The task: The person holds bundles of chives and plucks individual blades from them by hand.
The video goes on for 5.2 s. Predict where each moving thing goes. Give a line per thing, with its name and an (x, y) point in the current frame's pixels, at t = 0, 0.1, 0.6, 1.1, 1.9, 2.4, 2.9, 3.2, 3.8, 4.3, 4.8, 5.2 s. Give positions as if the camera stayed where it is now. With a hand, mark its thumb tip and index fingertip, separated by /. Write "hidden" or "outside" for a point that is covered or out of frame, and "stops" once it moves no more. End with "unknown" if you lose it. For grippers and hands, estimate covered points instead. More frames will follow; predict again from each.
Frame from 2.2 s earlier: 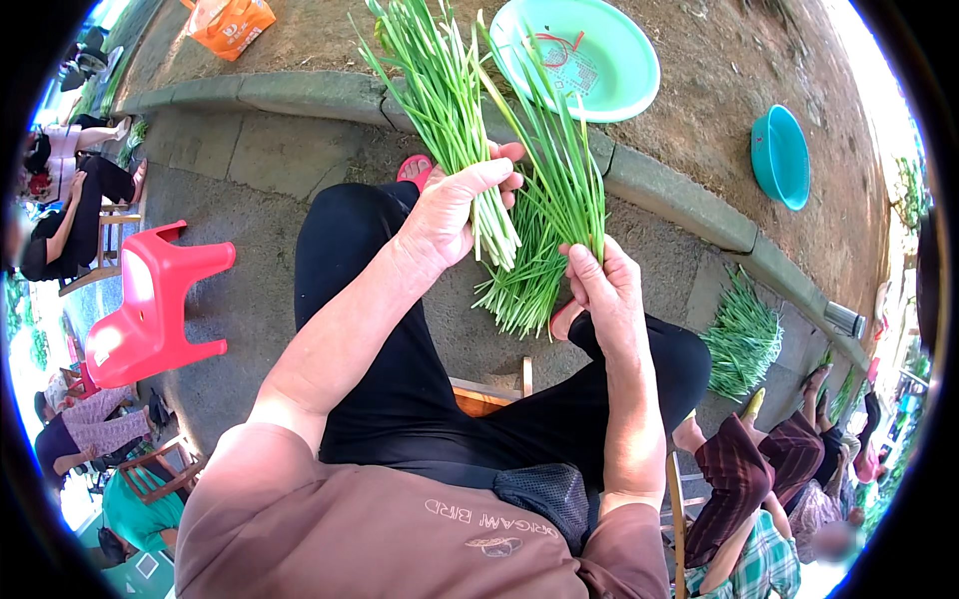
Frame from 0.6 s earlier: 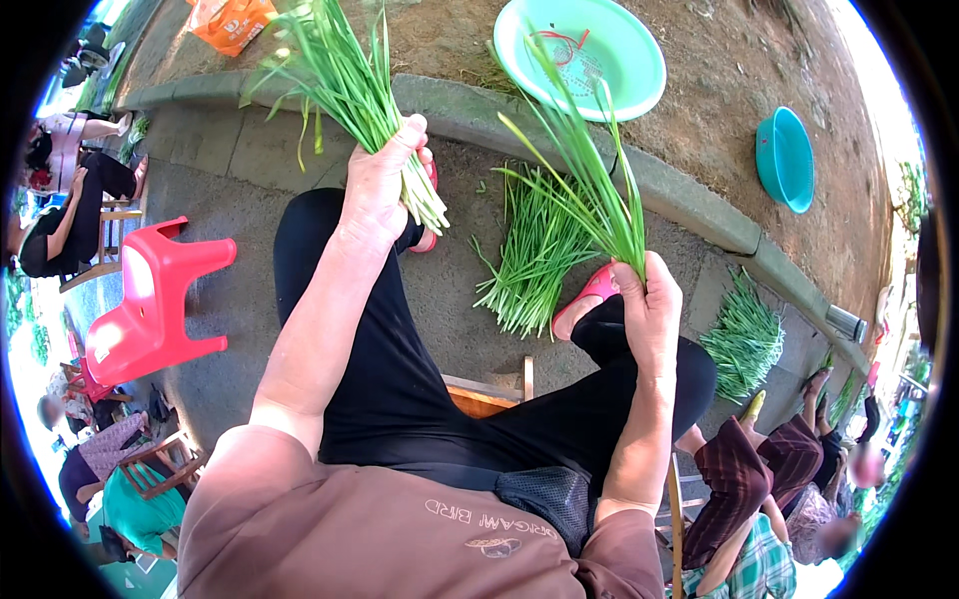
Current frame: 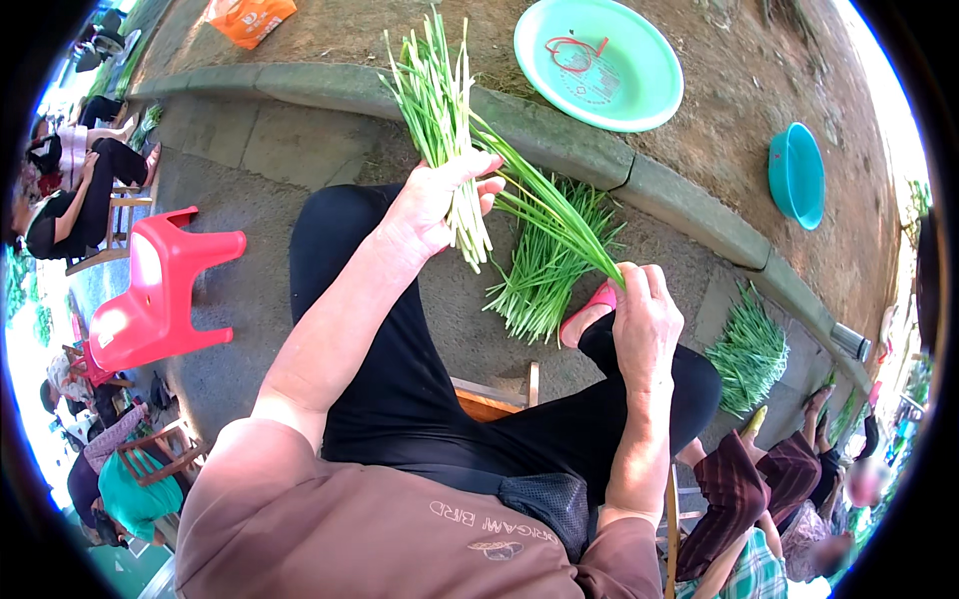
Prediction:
thick bunch of green chives: (445, 132) (441, 127) (490, 136) (564, 157) (568, 154) (578, 153) (558, 123) (550, 119) (535, 170) (478, 258) (486, 266) (495, 229)
thin bunch of green chives: (557, 213) (557, 212) (649, 192) (640, 180) (682, 196) (688, 204) (665, 176) (673, 173) (672, 247) (675, 323) (694, 335) (707, 299)
left hand: (481, 155)/(486, 154) (480, 155)/(484, 152) (531, 193)/(530, 183) (589, 238)/(589, 219) (588, 254)/(588, 230) (593, 261)/(598, 234) (568, 238)/(568, 213) (559, 241)/(556, 213) (523, 306)/(525, 267) (495, 391)/(494, 355) (501, 401)/(503, 373) (518, 373)/(522, 343)
right hand: (620, 283)/(623, 270) (622, 282)/(624, 271) (630, 238)/(615, 219) (591, 243)/(585, 227) (603, 245)/(596, 231) (595, 254)/(592, 214) (593, 303)/(579, 299) (790, 322)/(788, 311) (795, 375)/(800, 358) (785, 509)/(799, 499) (820, 466)/(823, 454) (838, 426)/(833, 419)

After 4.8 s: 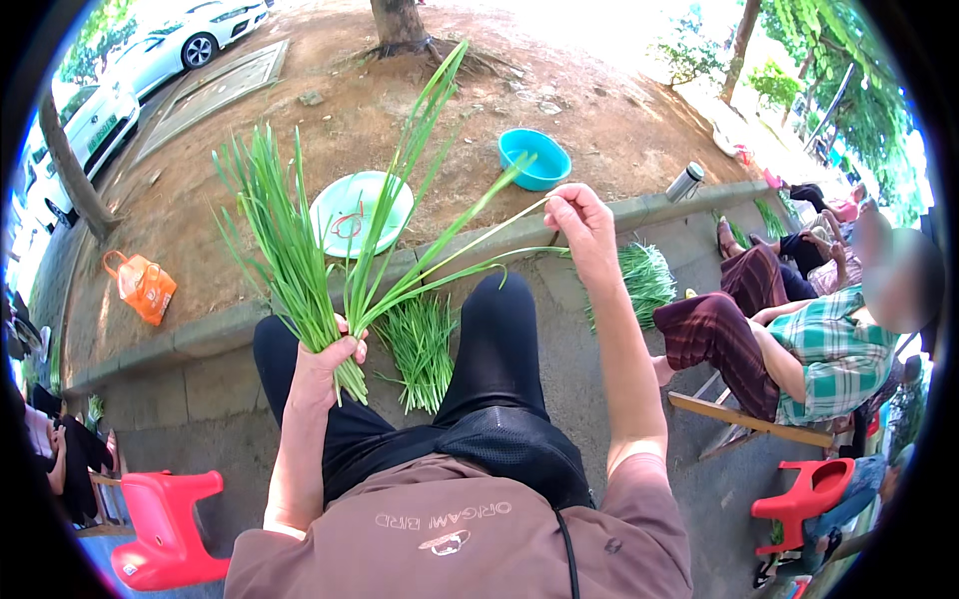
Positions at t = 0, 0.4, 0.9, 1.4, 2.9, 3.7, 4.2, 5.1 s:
thick bunch of green chives: (297, 273) (298, 267) (281, 269) (285, 271) (355, 209) (361, 199) (300, 248) (289, 264)
thin bunch of green chives: (393, 247) (388, 235) (371, 227) (378, 234) (444, 181) (445, 169) (391, 209) (374, 227)
left hand: (353, 344)/(343, 328) (356, 331)/(347, 317) (340, 332)/(330, 318) (344, 334)/(333, 320) (407, 266)/(399, 255) (418, 250)/(408, 240) (367, 302)/(359, 292) (354, 308)/(342, 297)
right hand: (553, 202)/(549, 199) (584, 189)/(576, 194) (569, 217)/(571, 212) (505, 184)/(506, 175) (450, 202)/(456, 210) (457, 188)/(468, 195) (429, 200)/(439, 200) (509, 203)/(505, 192)

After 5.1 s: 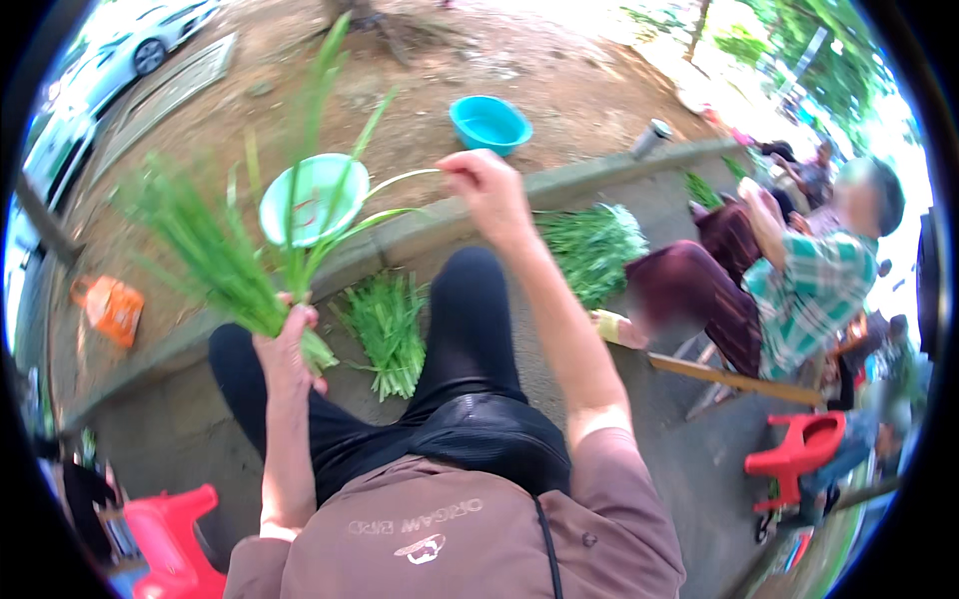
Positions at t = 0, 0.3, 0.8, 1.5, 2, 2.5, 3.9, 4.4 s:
thick bunch of green chives: (232, 270) (225, 273) (234, 267) (283, 160) (302, 143) (311, 152) (291, 206) (296, 216)
thin bunch of green chives: (315, 217) (308, 220) (318, 210) (371, 117) (394, 109) (400, 130) (385, 208) (383, 210)
left hand: (303, 306)/(291, 296) (305, 309)/(294, 300) (306, 305)/(295, 294) (338, 210)/(329, 200) (359, 202)/(351, 193) (364, 213)/(357, 204) (346, 282)/(339, 272) (346, 282)/(340, 271)
right hand: (456, 175)/(451, 164) (462, 178)/(458, 169) (468, 167)/(468, 166) (563, 135)/(556, 139) (553, 144)/(557, 126) (516, 106)/(511, 85) (395, 103)/(367, 99) (405, 95)/(402, 96)

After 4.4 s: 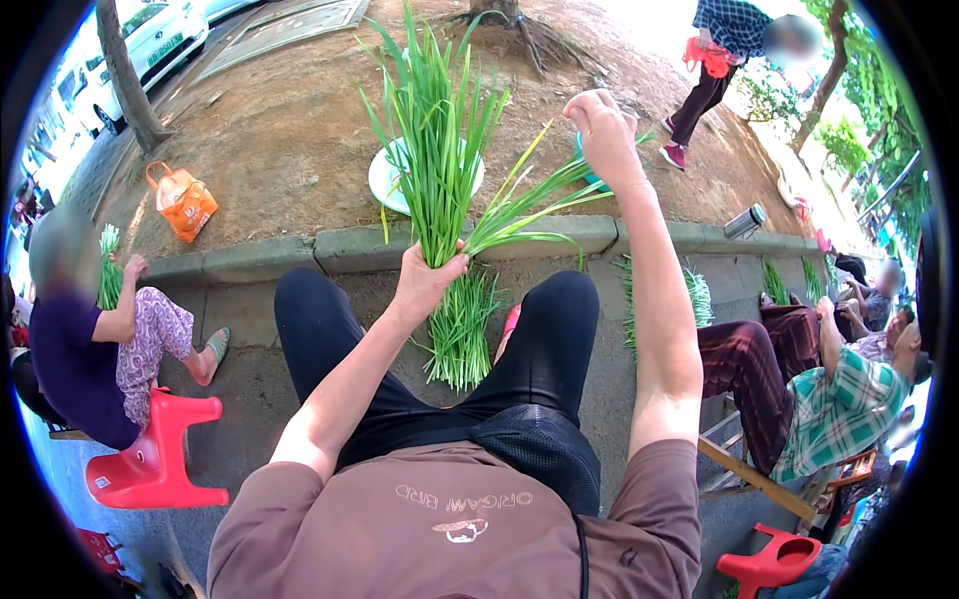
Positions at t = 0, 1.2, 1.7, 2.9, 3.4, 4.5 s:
thick bunch of green chives: (436, 180) (380, 180) (363, 201) (372, 229) (325, 223) (331, 243)
thin bunch of green chives: (521, 205) (468, 175) (456, 198) (450, 234) (388, 214) (401, 242)
left hand: (464, 257)/(460, 246) (421, 248)/(416, 237) (407, 258)/(402, 244) (404, 284)/(401, 272) (360, 272)/(355, 255) (371, 300)/(366, 281)
right hand: (578, 110)/(573, 110) (564, 153)/(558, 131) (546, 161)/(545, 162) (542, 182)/(541, 185) (593, 232)/(592, 233) (658, 418)/(659, 353)

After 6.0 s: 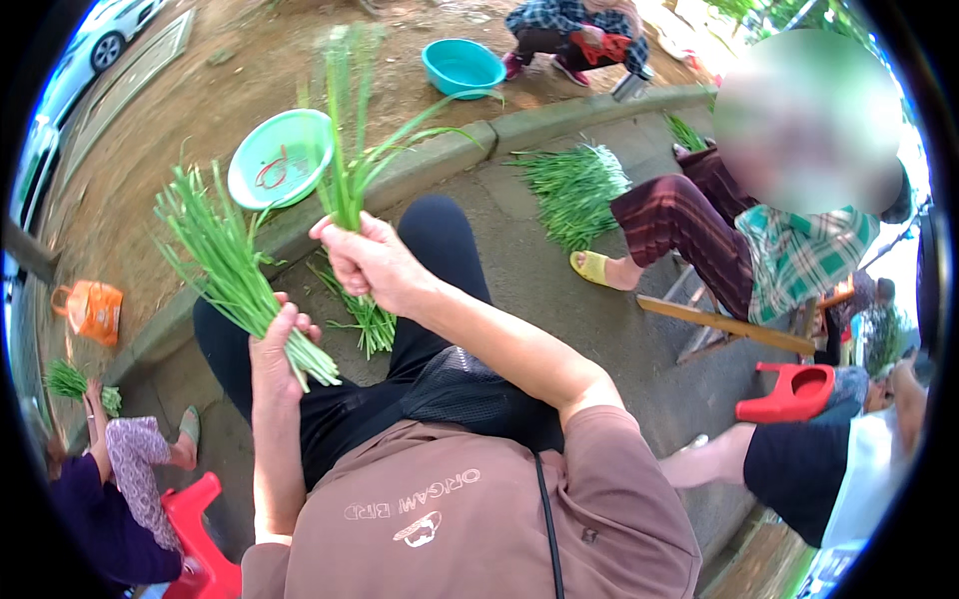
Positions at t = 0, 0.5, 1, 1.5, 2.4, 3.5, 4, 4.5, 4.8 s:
thick bunch of green chives: (240, 282) (286, 265) (279, 271) (277, 287) (250, 294) (263, 278) (270, 278) (215, 313) (240, 285)
thin bunch of green chives: (349, 172) (382, 160) (373, 179) (363, 212) (356, 206) (335, 233) (340, 243) (347, 219) (340, 223)
left hand: (291, 308)/(285, 294) (338, 289)/(337, 276) (331, 291)/(333, 281) (330, 300)/(327, 289) (304, 301)/(298, 296) (327, 304)/(320, 296) (323, 303)/(321, 296) (263, 300)/(258, 298) (300, 296)/(289, 289)
right hand: (332, 228)/(320, 236) (361, 192)/(346, 187) (340, 232)/(321, 215) (339, 250)/(322, 243) (316, 266)/(298, 258) (339, 307)/(343, 295) (343, 313)/(343, 298) (349, 296)/(340, 285) (348, 301)/(340, 290)

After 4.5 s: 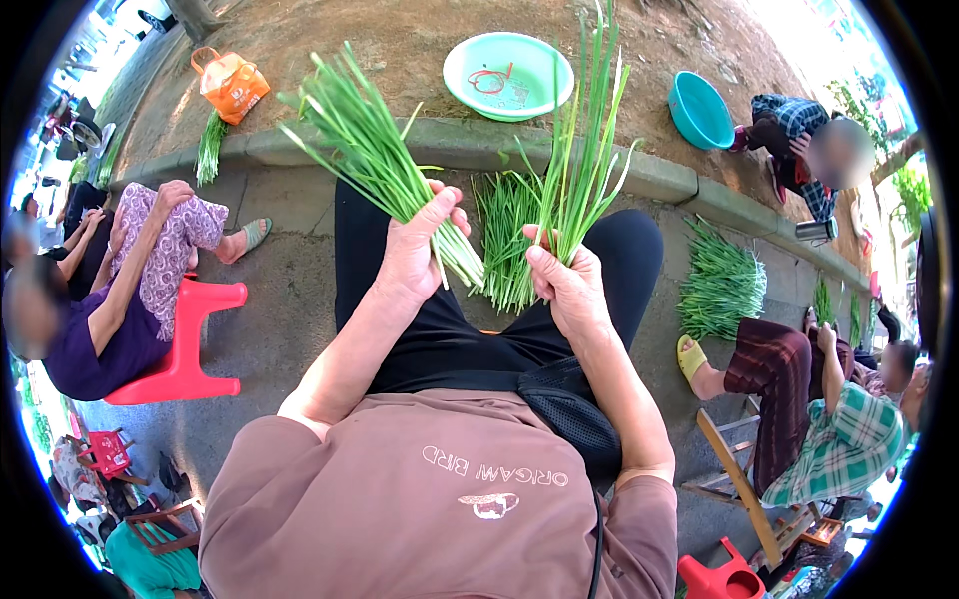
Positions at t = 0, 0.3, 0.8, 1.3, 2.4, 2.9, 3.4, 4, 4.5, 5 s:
thick bunch of green chives: (387, 172) (435, 166) (378, 131) (355, 114) (418, 152) (472, 164) (422, 157) (454, 170) (493, 193) (466, 189)
thin bunch of green chives: (577, 183) (566, 180) (530, 177) (511, 183) (598, 191) (565, 183) (575, 190) (582, 182) (570, 194) (561, 196)
left hand: (448, 195)/(441, 189) (491, 218)/(483, 203) (441, 156)/(432, 150) (416, 142)/(406, 135) (455, 186)/(454, 174) (514, 221)/(509, 207) (469, 188)/(468, 179) (500, 210)/(498, 205) (521, 239)/(525, 238) (511, 228)/(511, 229)
right hand: (534, 249)/(528, 232) (528, 252)/(523, 236) (513, 266)/(508, 248) (510, 271)/(502, 257) (579, 224)/(565, 220) (530, 249)/(541, 241) (552, 237)/(541, 226) (556, 229)/(551, 228) (528, 249)/(533, 236) (518, 261)/(526, 247)

